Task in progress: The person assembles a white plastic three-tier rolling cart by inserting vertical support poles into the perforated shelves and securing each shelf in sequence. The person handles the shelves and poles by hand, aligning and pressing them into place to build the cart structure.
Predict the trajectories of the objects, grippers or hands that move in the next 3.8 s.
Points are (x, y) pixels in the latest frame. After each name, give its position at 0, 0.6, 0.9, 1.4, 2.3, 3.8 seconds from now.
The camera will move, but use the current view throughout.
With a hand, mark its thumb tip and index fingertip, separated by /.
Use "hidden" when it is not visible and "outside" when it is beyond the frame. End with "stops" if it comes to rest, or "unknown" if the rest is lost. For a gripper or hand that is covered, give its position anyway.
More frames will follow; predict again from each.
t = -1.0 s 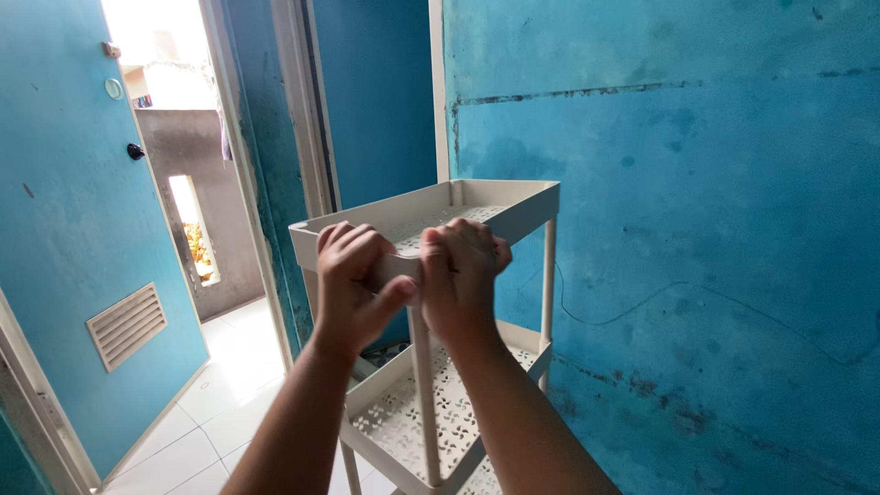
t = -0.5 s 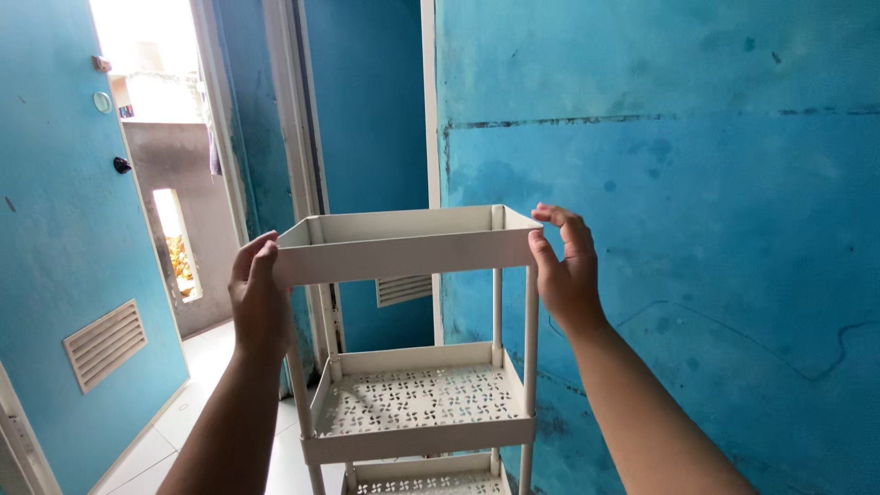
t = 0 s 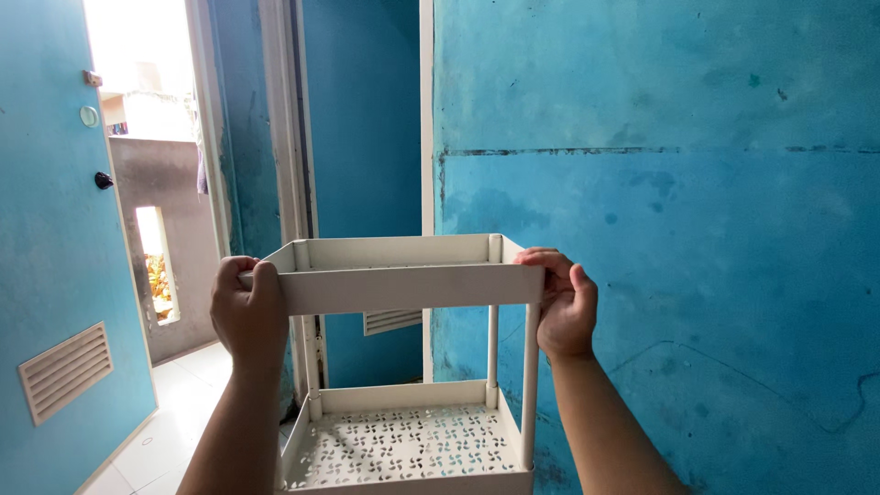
white plastic tiered rolling cart: (406, 406) (414, 402) (410, 411) (412, 427) (361, 435) (379, 433)
left hand: (261, 267)/(263, 268) (267, 268)/(274, 276) (263, 263)/(276, 272) (260, 268)/(279, 284) (284, 307)/(275, 315) (262, 272)/(258, 308)
right hand: (583, 264)/(526, 267) (620, 277)/(542, 278) (560, 280)/(521, 289) (550, 290)/(548, 310) (498, 276)/(451, 296) (536, 258)/(520, 273)

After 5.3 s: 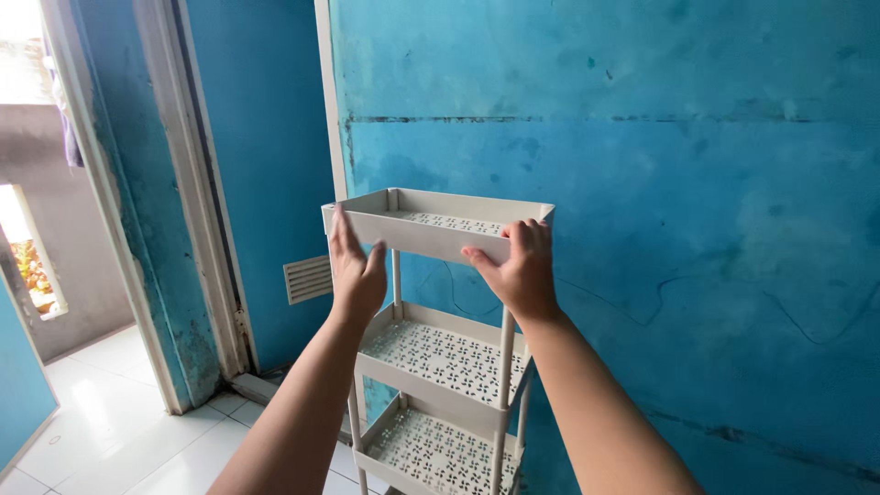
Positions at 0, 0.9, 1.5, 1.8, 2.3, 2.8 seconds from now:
white plastic tiered rolling cart: (440, 355) (453, 364) (423, 317) (417, 271) (418, 268) (391, 218)
left hand: (379, 246)/(341, 210) (447, 268)/(442, 211) (344, 202)/(344, 205) (364, 203)/(367, 201) (348, 222)/(351, 222) (267, 156)/(288, 152)
right hand: (464, 250)/(501, 240) (480, 249)/(512, 227) (529, 235)/(537, 236) (548, 218)/(541, 234) (546, 240)/(572, 246) (584, 178)/(611, 191)

